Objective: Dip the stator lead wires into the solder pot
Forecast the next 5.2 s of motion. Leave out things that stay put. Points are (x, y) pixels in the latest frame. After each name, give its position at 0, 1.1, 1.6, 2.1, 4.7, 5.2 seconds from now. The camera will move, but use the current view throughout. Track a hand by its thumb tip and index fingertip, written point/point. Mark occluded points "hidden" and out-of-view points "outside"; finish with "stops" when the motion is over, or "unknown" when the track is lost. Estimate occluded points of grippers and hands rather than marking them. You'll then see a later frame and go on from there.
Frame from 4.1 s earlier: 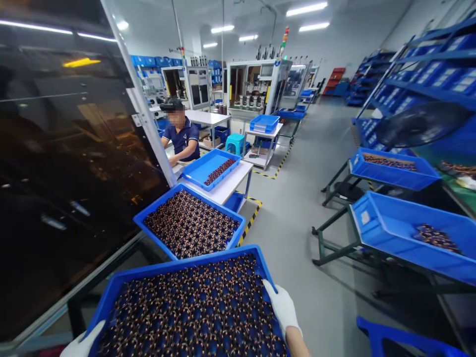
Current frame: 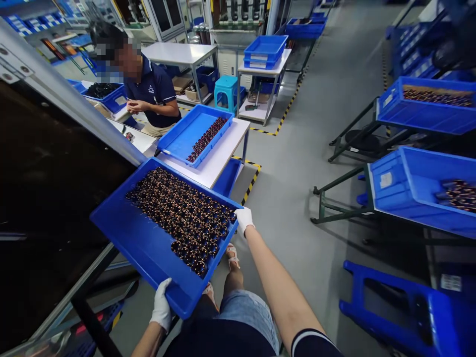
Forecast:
blue tray partly filled with stators: (170, 226) (193, 255) (200, 273) (187, 277) outside (162, 339)
right hand: (233, 205)/(235, 205) (251, 222)/(252, 224) (250, 263)/(253, 257) (253, 332)/(254, 326) outside outside

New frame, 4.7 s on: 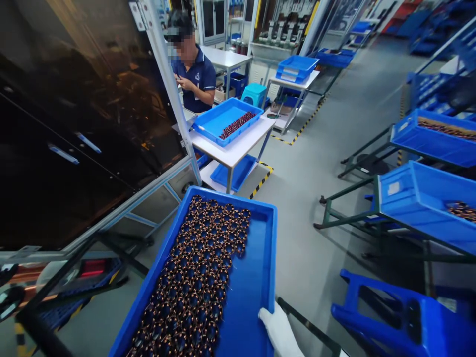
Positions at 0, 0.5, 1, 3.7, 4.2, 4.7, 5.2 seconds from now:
blue tray partly filled with stators: (205, 283) (193, 257) (197, 212) hidden hidden hidden hidden
right hand: (260, 305)/(255, 295) (253, 277)/(250, 286) (250, 212)/(252, 214) unknown

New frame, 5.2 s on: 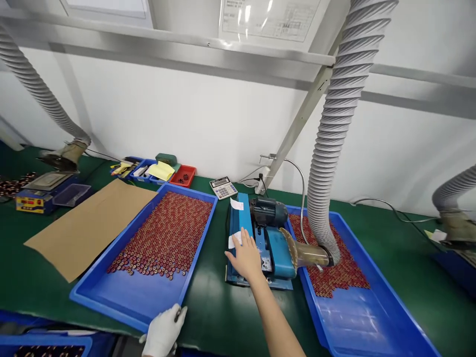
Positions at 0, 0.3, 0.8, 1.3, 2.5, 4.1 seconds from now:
small white paper slip: (235, 239) (235, 239) (235, 239) (235, 239) (240, 238) (256, 231)
left hand: (180, 309)/(179, 317) (174, 317)/(180, 309) (176, 308)/(178, 316) (210, 261)/(212, 268) (234, 237)/(231, 246) unknown
right hand: (227, 251)/(232, 234) (227, 259)/(229, 239) (225, 271)/(229, 253) (234, 268)/(228, 264) (235, 265)/(228, 261) (254, 240)/(259, 226)

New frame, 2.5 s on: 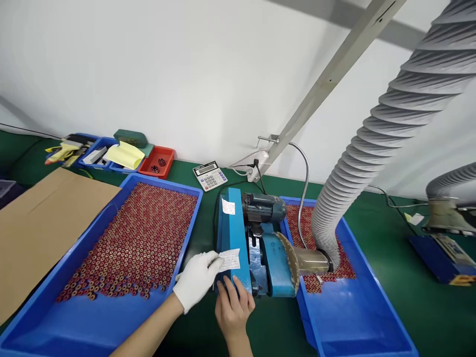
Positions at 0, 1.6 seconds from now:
small white paper slip: (230, 260) (253, 255)
right hand: (224, 289)/(215, 282) (249, 269)/(256, 243)

